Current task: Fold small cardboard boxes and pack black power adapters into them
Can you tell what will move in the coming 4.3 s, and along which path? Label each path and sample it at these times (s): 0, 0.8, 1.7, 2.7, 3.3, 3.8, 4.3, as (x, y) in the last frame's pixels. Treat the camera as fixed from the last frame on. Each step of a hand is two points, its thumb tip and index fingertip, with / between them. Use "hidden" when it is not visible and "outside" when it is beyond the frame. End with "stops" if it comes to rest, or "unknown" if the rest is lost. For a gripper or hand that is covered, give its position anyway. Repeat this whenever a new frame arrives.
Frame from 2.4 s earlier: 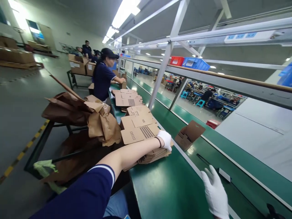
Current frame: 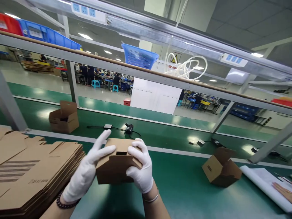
small brown cardboard box: (118, 161) (123, 165) (123, 166) (110, 147) (95, 141) (101, 149) (110, 146)
left hand: (96, 165)/(112, 151) (103, 164)/(116, 159) (115, 194)/(117, 151) (75, 139)/(78, 133) (55, 141)/(62, 132) (59, 144)/(66, 136) unknown
right hand: (123, 174)/(125, 152) (136, 167)/(129, 162) (139, 173)/(133, 171) (134, 153)/(133, 143) (143, 139)/(144, 135) (133, 150)/(131, 151) (134, 142)/(135, 137)

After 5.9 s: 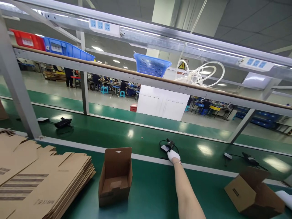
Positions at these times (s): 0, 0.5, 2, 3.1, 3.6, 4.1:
small brown cardboard box: (115, 178) (115, 178) (115, 178) (115, 178) (136, 178) (138, 173)
black power adapter with cable: (169, 145) hidden outside (134, 203) outside (102, 209)

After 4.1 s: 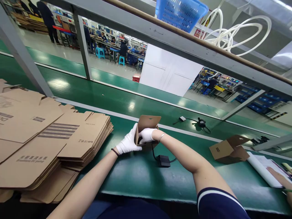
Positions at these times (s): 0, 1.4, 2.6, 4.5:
small brown cardboard box: (147, 133) (151, 140) (154, 136) (89, 81)
small brown cardboard box: (50, 139) (50, 139) (50, 139) (156, 152)
left hand: (140, 148)/(136, 124) (143, 149)/(147, 145) (147, 144)/(150, 144) (150, 135)/(140, 123)
right hand: (140, 144)/(139, 141) (147, 139)/(150, 139) (154, 147)/(153, 145) (177, 137)/(163, 116)

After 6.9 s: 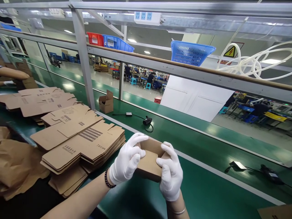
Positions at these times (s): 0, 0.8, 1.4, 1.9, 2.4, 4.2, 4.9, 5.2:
small brown cardboard box: (150, 159) (139, 137) (129, 131) (127, 135) (142, 147) stops
black power adapter with cable: (271, 175) (271, 175) (271, 175) (271, 175) (271, 175) (196, 142) (197, 176) (182, 171)
left hand: (138, 154)/(144, 158) (119, 128)/(122, 125) (110, 127)/(114, 121) (111, 128)/(115, 124) (124, 143)/(125, 136) unknown
right hand: (164, 163)/(156, 163) (168, 142)/(166, 136) (188, 141)/(189, 139) (174, 176)/(179, 186) (165, 153)/(164, 147) (196, 146)/(196, 151) (189, 190)/(187, 190) (171, 192)/(174, 185)

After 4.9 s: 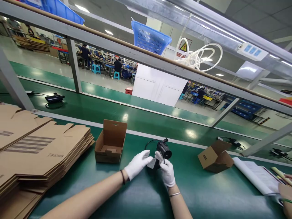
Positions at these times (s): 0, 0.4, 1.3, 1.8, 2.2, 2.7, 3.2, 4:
small brown cardboard box: (111, 143) (111, 143) (111, 143) (111, 143) (114, 143) (124, 143) stops
black power adapter with cable: (163, 150) (151, 150) (127, 171) (102, 151) (92, 142) (109, 148) (108, 152) (119, 154)
left hand: (152, 159)/(153, 156) (153, 148)/(153, 146) (135, 183)/(136, 160) (123, 153)/(112, 135) (106, 160)/(95, 135) (115, 160)/(110, 133) (116, 161)/(110, 135) (116, 156)/(120, 155)
right hand: (160, 163)/(158, 163) (146, 171)/(148, 164) (133, 155)/(141, 152) (118, 157)/(120, 136) (114, 141)/(108, 131) (119, 152)/(115, 148) (112, 156)/(112, 153) (161, 153)/(160, 146)

